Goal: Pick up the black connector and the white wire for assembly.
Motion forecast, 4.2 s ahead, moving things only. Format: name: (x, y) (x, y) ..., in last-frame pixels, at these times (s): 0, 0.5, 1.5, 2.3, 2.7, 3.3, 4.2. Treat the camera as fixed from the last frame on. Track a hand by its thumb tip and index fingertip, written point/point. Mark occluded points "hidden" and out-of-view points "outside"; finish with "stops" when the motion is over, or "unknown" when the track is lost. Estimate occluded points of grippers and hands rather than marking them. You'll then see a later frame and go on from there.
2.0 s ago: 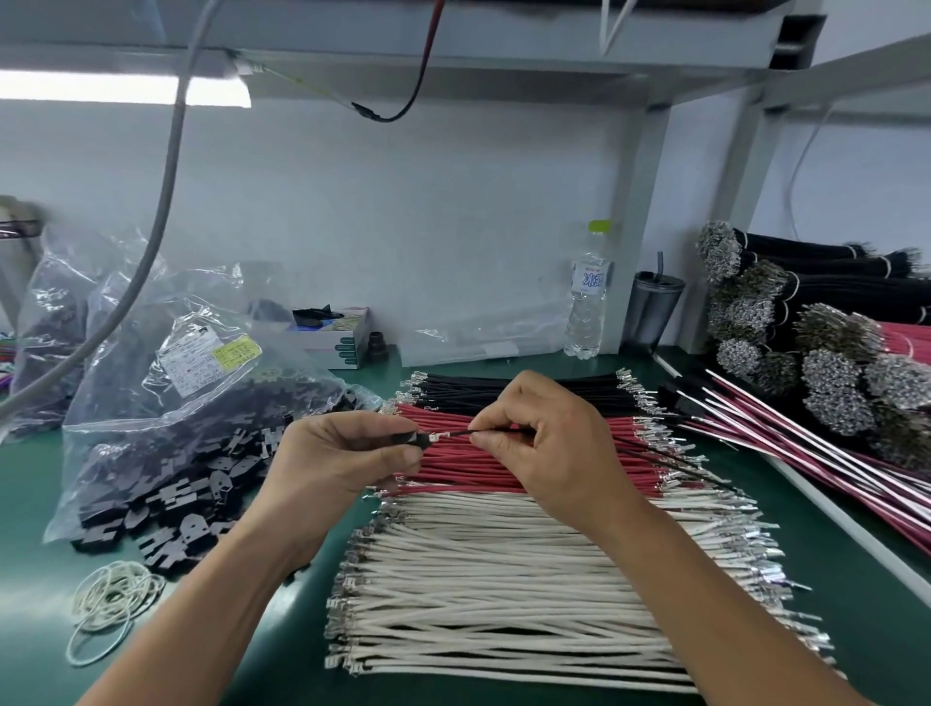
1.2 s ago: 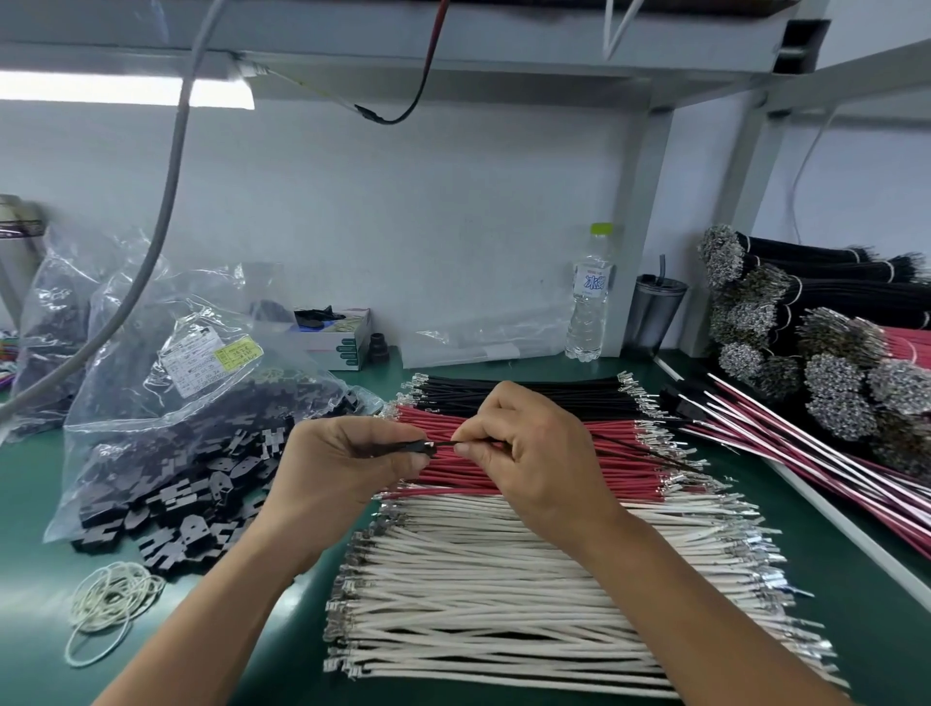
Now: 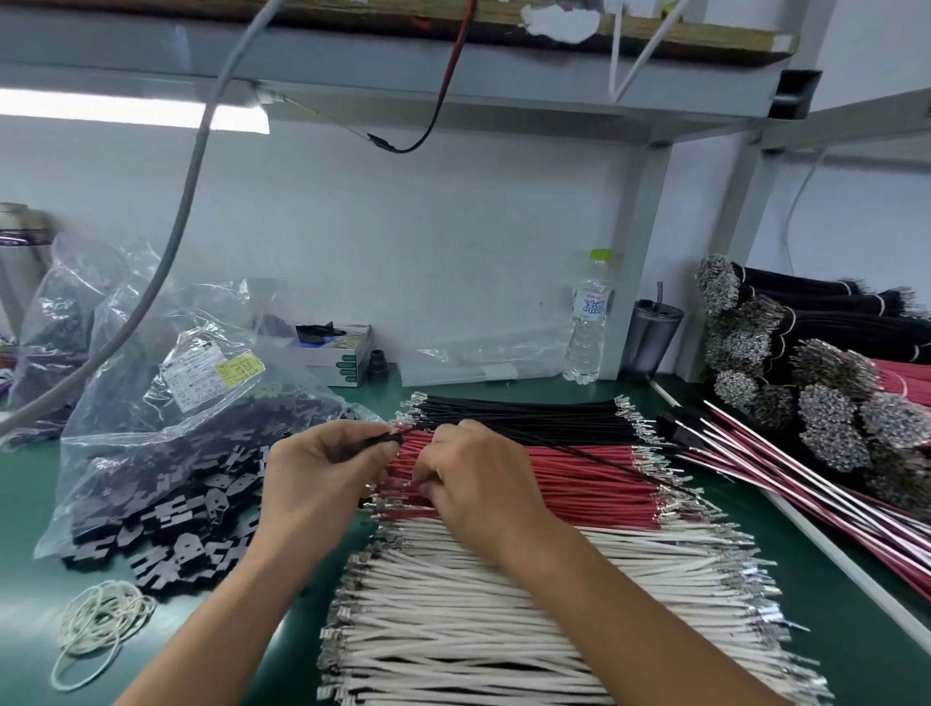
black connector: (381, 440) (382, 427) (415, 451) (417, 458) (406, 468) (399, 457) (397, 448)
black wire: (560, 447) (578, 448) (590, 462) (607, 482) (590, 459) (547, 468) hidden
red wire: (560, 488) (593, 473) (599, 483) (613, 501) (599, 493) (547, 477) (611, 485)
white wire: hidden hidden hidden hidden hidden (608, 588) (613, 517)
left hand: (396, 449)/(388, 431) (389, 434)/(386, 417) (404, 446)/(423, 447) (429, 472)/(436, 443) (427, 485)/(433, 464) (421, 472)/(422, 452) (414, 468)/(418, 443)
right hand: (416, 469)/(409, 470) (452, 443)/(442, 446) (450, 451)/(445, 458) (457, 465)/(461, 470) (452, 466)/(458, 474) (396, 579)/(402, 554) (466, 462)/(463, 472)

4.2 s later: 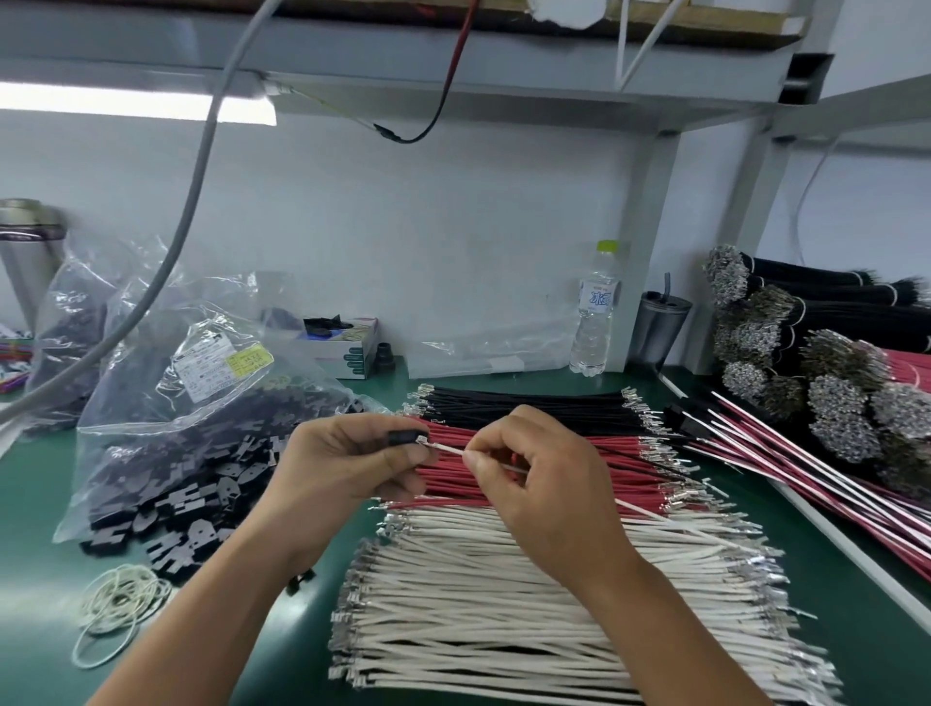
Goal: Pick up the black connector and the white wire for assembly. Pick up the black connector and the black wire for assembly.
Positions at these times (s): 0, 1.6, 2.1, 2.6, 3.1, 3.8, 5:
black connector: (404, 437) (405, 401) hidden hidden hidden hidden hidden
red wire: (617, 473) (517, 418) hidden hidden hidden hidden hidden
white wire: (620, 504) (551, 422) hidden hidden hidden hidden hidden
left hand: (421, 456)/(425, 432) (404, 432)/(416, 401) unknown
right hand: (472, 450)/(469, 460) (530, 420)/(529, 418) unknown

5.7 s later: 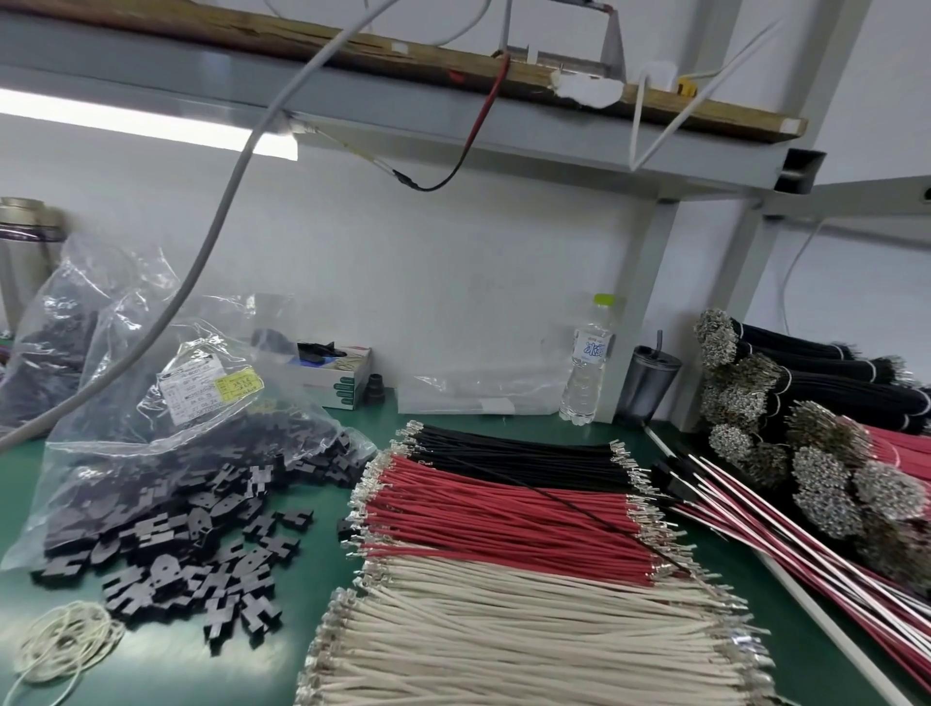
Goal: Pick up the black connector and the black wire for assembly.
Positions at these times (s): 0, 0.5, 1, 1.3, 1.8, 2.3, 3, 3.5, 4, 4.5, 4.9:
black connector: hidden hidden hidden hidden hidden (320, 456) (410, 500) (413, 507) (413, 503) (416, 513) (420, 517)
black wire: (567, 508) (567, 508) (567, 508) (557, 503) (540, 496) (605, 513) (606, 529) (605, 531) (601, 526) (607, 537) (612, 539)

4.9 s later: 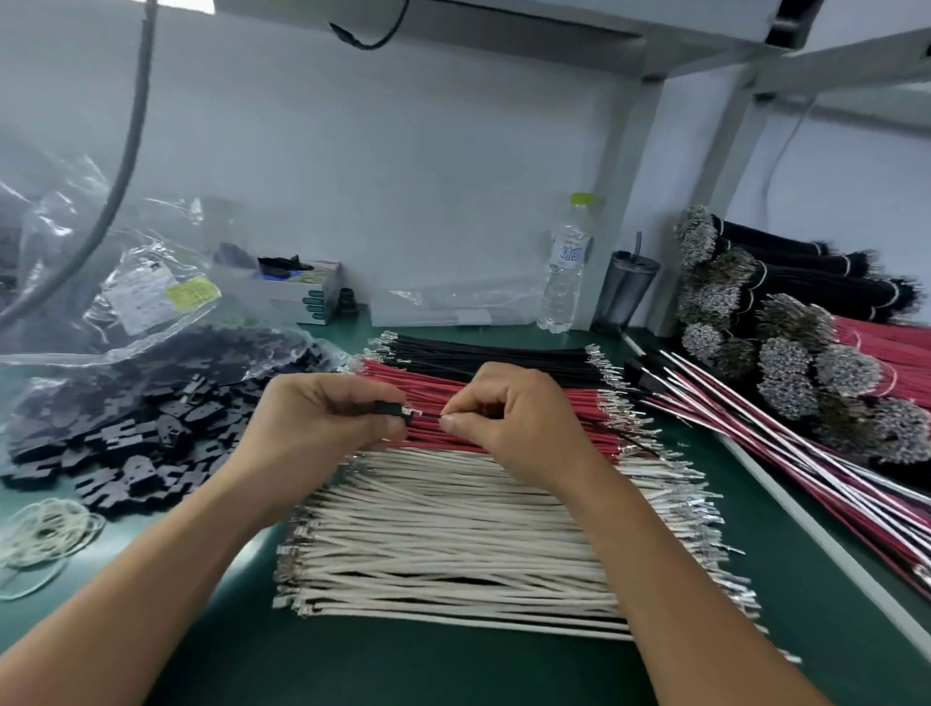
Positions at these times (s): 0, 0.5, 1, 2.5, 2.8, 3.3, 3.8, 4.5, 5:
black connector: (387, 409) (385, 412) (380, 414) (385, 402) (376, 391) (361, 380) (376, 386) (372, 387) (348, 360)
black wire: (577, 424) (570, 421) (568, 422) (557, 413) (538, 401) (540, 399) (552, 409) (545, 403) (527, 393)
white wire: hidden hidden hidden hidden (561, 476) (563, 452) (572, 454) (574, 468) hidden
left hand: (401, 430)/(402, 402) (391, 431)/(393, 408) (393, 433)/(393, 408) (391, 416)/(393, 394) (381, 402)/(384, 384) (362, 385)/(367, 359) (366, 391)/(383, 380) (363, 390)/(377, 376) (340, 366)/(353, 355)
right hand: (441, 418)/(441, 424) (441, 416)/(443, 420) (432, 418)/(434, 424) (410, 394)/(411, 404) (392, 455)/(398, 443) (440, 428)/(417, 420) (425, 408)/(423, 408) (415, 441)/(416, 438) (396, 391)/(394, 395)

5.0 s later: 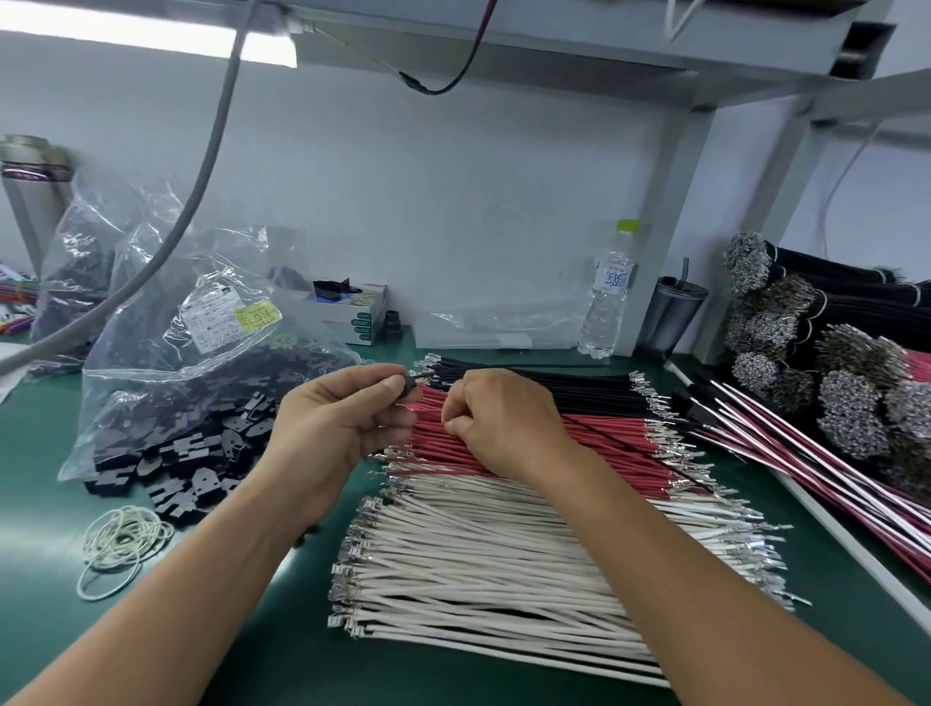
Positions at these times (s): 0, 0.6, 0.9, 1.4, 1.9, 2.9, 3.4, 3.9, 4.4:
black connector: (404, 384) (406, 390) (411, 397) (413, 406) (420, 419) (423, 420) (415, 423) (408, 422) (416, 422)
black wire: (575, 421) (596, 427) (588, 422) stops
red wire: (567, 441) (604, 444) (593, 447) (597, 447) (600, 456) (593, 456) stops
left hand: (398, 390)/(409, 379) (400, 387)/(417, 386) (409, 396)/(427, 394) (414, 406)/(429, 404) (421, 419)/(433, 419) (426, 413)/(436, 421) (439, 439)/(446, 409) (429, 443)/(436, 420) (438, 441)/(443, 418)
right hand: (445, 414)/(444, 419) (485, 413)/(474, 417) (457, 422)/(452, 413) (463, 421)/(459, 418) (465, 426)/(459, 438) (465, 418)/(464, 429) (471, 414)/(464, 418) (459, 428)/(460, 432) (460, 420)/(464, 427)

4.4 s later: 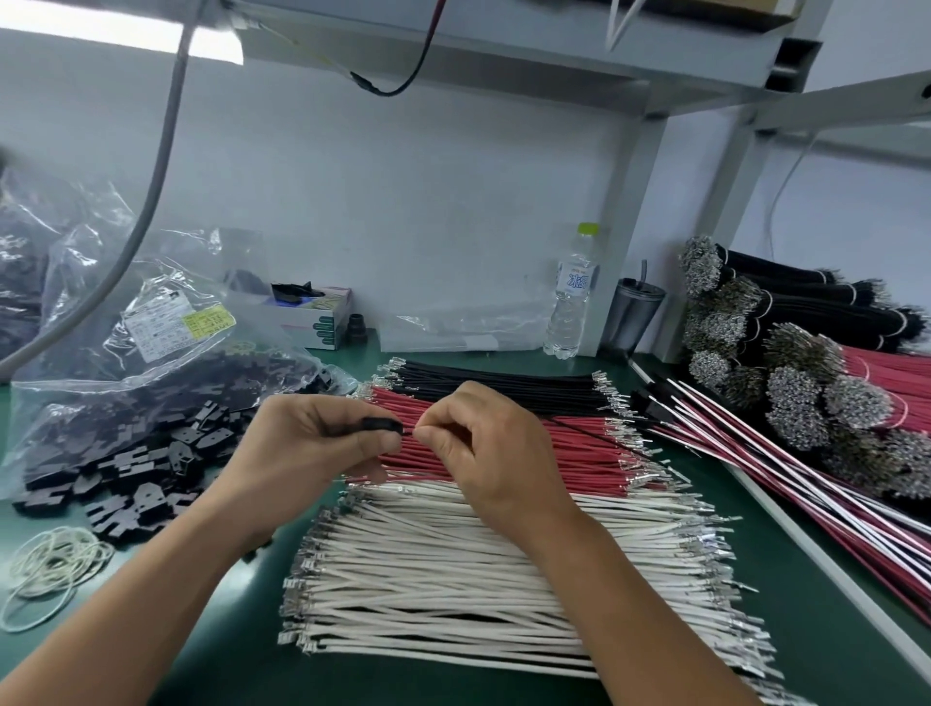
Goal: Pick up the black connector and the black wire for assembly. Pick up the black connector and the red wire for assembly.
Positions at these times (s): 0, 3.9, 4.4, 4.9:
black connector: (381, 426) (367, 470) stops
black wire: (553, 422) (504, 436) (504, 436) (499, 448)
red wire: (554, 456) (513, 478) stops

